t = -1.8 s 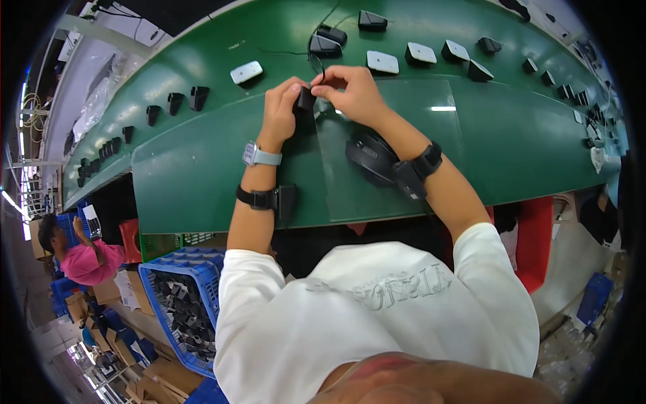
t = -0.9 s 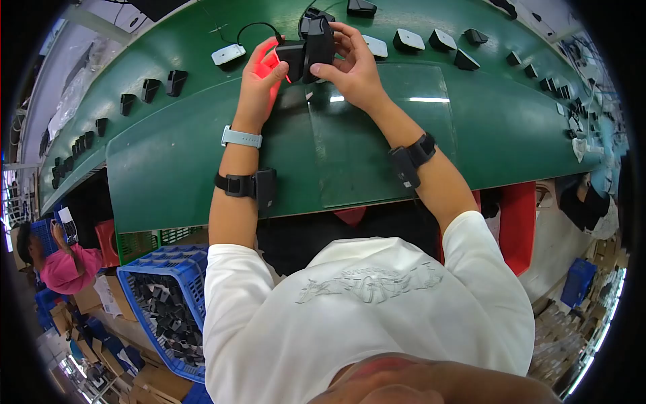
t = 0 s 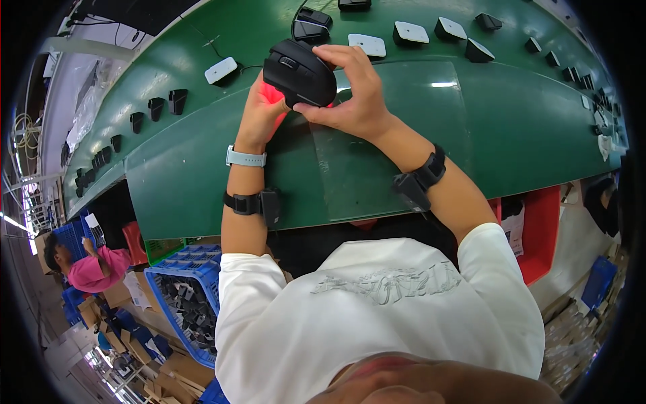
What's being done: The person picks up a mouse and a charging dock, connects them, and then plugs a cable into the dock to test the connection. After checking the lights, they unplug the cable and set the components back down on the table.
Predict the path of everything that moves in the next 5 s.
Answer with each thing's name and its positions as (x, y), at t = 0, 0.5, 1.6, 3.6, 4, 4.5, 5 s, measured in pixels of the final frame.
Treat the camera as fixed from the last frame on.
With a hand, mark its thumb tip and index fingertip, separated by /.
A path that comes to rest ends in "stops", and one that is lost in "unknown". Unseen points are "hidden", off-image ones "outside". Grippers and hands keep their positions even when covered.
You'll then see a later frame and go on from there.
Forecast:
black wireless mouse: (300, 74) (321, 123) (347, 121) stops
black charging dock with white base: (275, 89) (254, 74) (311, 97) (321, 97) (257, 66) (250, 58) (250, 58)
black charging dock with white base: (222, 72) (222, 72) (222, 72) (222, 72) (222, 72) (199, 75) (319, 79)
thin black charging cable: (252, 67) (255, 36) (331, 58) (336, 42) (375, 13) (337, 28) (341, 41)
left hand: (296, 97)/(287, 62) (245, 63)/(258, 51) (299, 79)/(292, 72) (334, 82)/(307, 60) (272, 59)/(248, 49) (208, 80)/(202, 60) (309, 90)/(281, 64)
right hand: (303, 103)/(315, 51) (343, 130)/(314, 104) (316, 112)/(315, 77) (324, 61)/(326, 62) (357, 22)/(354, 25) (328, 52)/(327, 50) (325, 60)/(327, 59)

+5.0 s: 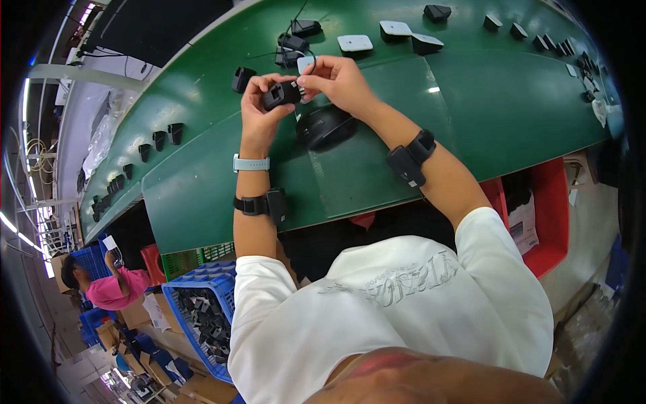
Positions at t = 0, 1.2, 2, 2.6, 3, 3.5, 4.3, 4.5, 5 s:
black wireless mouse: (326, 127) (319, 118) (305, 71) (296, 82) (303, 83) (327, 127) stops
black charging dock with white base: (282, 95) (256, 91) (283, 85) (278, 97) (279, 91) (287, 96) (289, 96) (297, 104) (291, 90)
thin black charging cable: (314, 61) (246, 62) (263, 68) (255, 82) (264, 71) (288, 67) (326, 69) (331, 68) (329, 56)
left hand: (293, 107)/(266, 88) (256, 84)/(257, 67) (295, 96)/(279, 72) (301, 104)/(288, 80) (279, 89)/(278, 69) (275, 86)/(282, 80) (298, 108)/(285, 78) (317, 109)/(296, 82) (312, 100)/(293, 78)
right hand: (302, 80)/(304, 78) (339, 123)/(306, 98) (307, 85)/(310, 51) (299, 107)/(304, 64) (312, 103)/(307, 69) (304, 112)/(303, 81) (305, 108)/(304, 89) (304, 101)/(305, 87) (309, 101)/(305, 82)

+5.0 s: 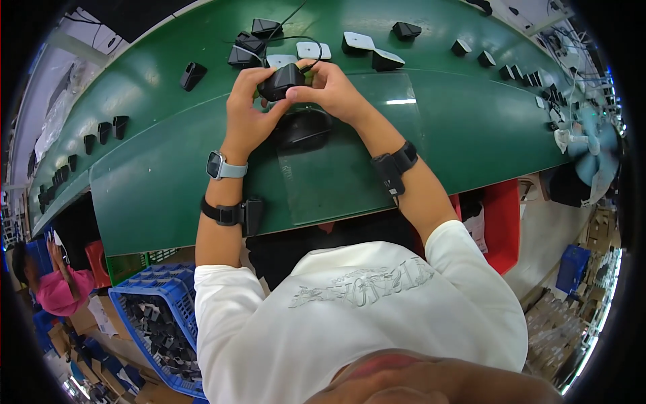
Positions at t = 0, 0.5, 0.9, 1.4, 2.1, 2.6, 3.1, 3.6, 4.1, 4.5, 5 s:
black wireless mouse: (303, 130) (303, 130) (303, 130) (303, 130) (303, 130) (303, 130) (298, 123) (307, 60) (292, 69) stops
black charging dock with white base: (193, 76) (193, 76) (193, 76) (193, 76) (291, 65) (290, 79) (252, 80) (257, 71) (273, 74) (276, 71) (280, 72)
black charging dock with white base: (282, 82) (280, 81) (281, 78) (147, 96) (149, 101) stops
thin black charging cable: (319, 53) (317, 51) (307, 48) (324, 36) (318, 41) (316, 51) (253, 51) (247, 54) (240, 57) stops
left hand: (289, 97)/(274, 70) (286, 91)/(277, 66) (281, 90)/(273, 66) (156, 86)/(139, 88) (281, 78)/(267, 45) (291, 89)/(282, 63) (276, 80)/(256, 57) (240, 69)/(239, 51) (269, 82)/(256, 56) stops
right hand: (288, 97)/(286, 76) (286, 90)/(283, 74) (292, 66)/(290, 66) (307, 53)/(306, 55) (301, 59)/(297, 58) (299, 70)/(297, 70) (299, 121)/(289, 81) (300, 77)/(309, 39) (287, 88)/(305, 46) (286, 91)/(302, 49) (288, 91)/(300, 49)

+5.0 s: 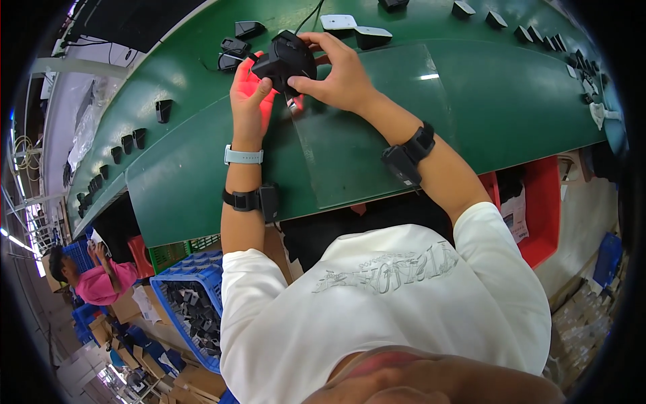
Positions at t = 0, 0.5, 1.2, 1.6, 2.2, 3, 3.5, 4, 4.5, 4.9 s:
black wireless mouse: (294, 63) (300, 50) (307, 47) (285, 57) (285, 60) (286, 57) (306, 113) (314, 112) stops
black charging dock with white base: (266, 68) (267, 67) (285, 65) (272, 74) (269, 81) (268, 79) (264, 69) (288, 73) (295, 73) (207, 73)
thin black charging cable: (239, 57) (237, 51) (260, 41) (249, 62) (238, 68) (243, 64) (257, 39) (307, 51) (312, 62) (302, 60)
left hand: (269, 75)/(258, 51) (266, 74)/(253, 52) (293, 79)/(265, 53) (291, 84)/(279, 61) (288, 88)/(276, 62) (284, 84)/(273, 61) (279, 68)/(255, 56) (304, 81)/(291, 58) (308, 80)/(297, 53) (194, 76)/(197, 67)
right hand: (292, 81)/(298, 37) (305, 59)/(303, 32) (315, 60)/(305, 35) (293, 80)/(298, 34) (285, 90)/(299, 41) (286, 84)/(300, 40) (311, 112)/(297, 81) (297, 72)/(296, 55) (302, 72)/(301, 53) (296, 78)/(296, 57)

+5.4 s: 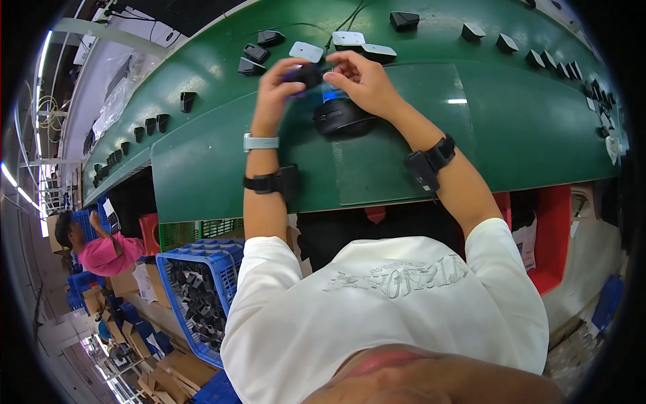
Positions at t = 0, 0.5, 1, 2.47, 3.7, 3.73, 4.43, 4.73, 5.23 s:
black wireless mouse: (344, 117) (344, 117) (344, 117) (344, 117) (350, 62) (350, 63) (336, 62) (340, 62) (343, 57)
black charging dock with white base: (306, 77) (297, 75) (209, 98) stops
black charging dock with white base: (250, 67) (250, 67) (251, 71) (325, 77) (326, 71) (326, 72) (313, 77) (318, 77) (321, 68)
thin black charging cable: (327, 65) (345, 52) (345, 49) (348, 58) (308, 50) (309, 51) hidden hidden hidden
left hand: (296, 84)/(301, 61) (305, 79)/(293, 61) (262, 71)/(237, 60) (316, 73)/(321, 66) (331, 79)/(314, 56) (332, 79)/(314, 56) (326, 85)/(321, 65) (329, 88)/(323, 64) (314, 71)/(312, 53)
right hand: (331, 78)/(329, 66) (359, 52)/(356, 49) (344, 63)/(342, 58) (344, 69)/(342, 61) (347, 61)/(347, 32) (347, 61)/(346, 32) (323, 95)/(338, 37) (324, 95)/(343, 41) (328, 91)/(341, 41)

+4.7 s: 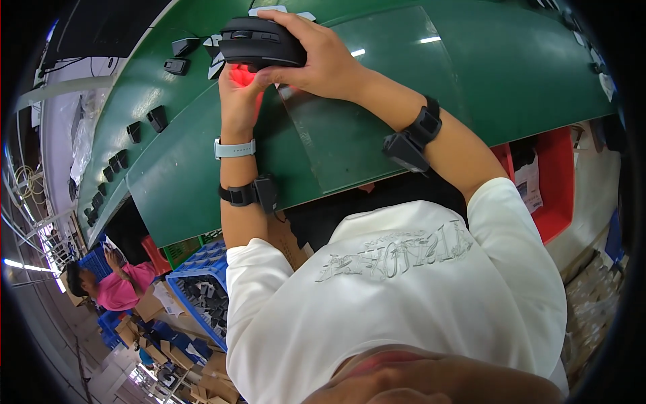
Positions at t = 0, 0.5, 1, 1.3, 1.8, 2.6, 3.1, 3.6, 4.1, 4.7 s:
black wireless mouse: (262, 43) (264, 36) (302, 96) (302, 96) (302, 96) (302, 96) (302, 96) (302, 96) (302, 96) (283, 24)
black charging dock with white base: (243, 69) (243, 57) (249, 61) (258, 66) (241, 64) (169, 98) (145, 114) stops
black charging dock with white base: (177, 67) (177, 67) (177, 67) (177, 67) (177, 67) (177, 67) (181, 52) (256, 54) (259, 56) (237, 50)
thin black charging cable: hidden hidden (288, 11) (308, 20) (280, 13) outside outside (288, 7) (274, 25) (209, 33)
left hand: (269, 72)/(256, 46) (245, 59)/(240, 37) (278, 57)/(247, 38) (288, 61)/(265, 36) (265, 57)/(251, 41) (165, 74)/(152, 91) (203, 48)/(178, 39) (274, 58)/(259, 31) (274, 62)/(258, 31) (238, 48)/(230, 28)
right hand: (259, 87)/(264, 15) (262, 80)/(262, 14) (276, 56)/(277, 37) (278, 56)/(268, 43) (277, 43)/(267, 26) (294, 10)/(289, 11) (286, 22)/(282, 20) (277, 32)/(276, 29) (279, 41)/(279, 32) (279, 24)/outside

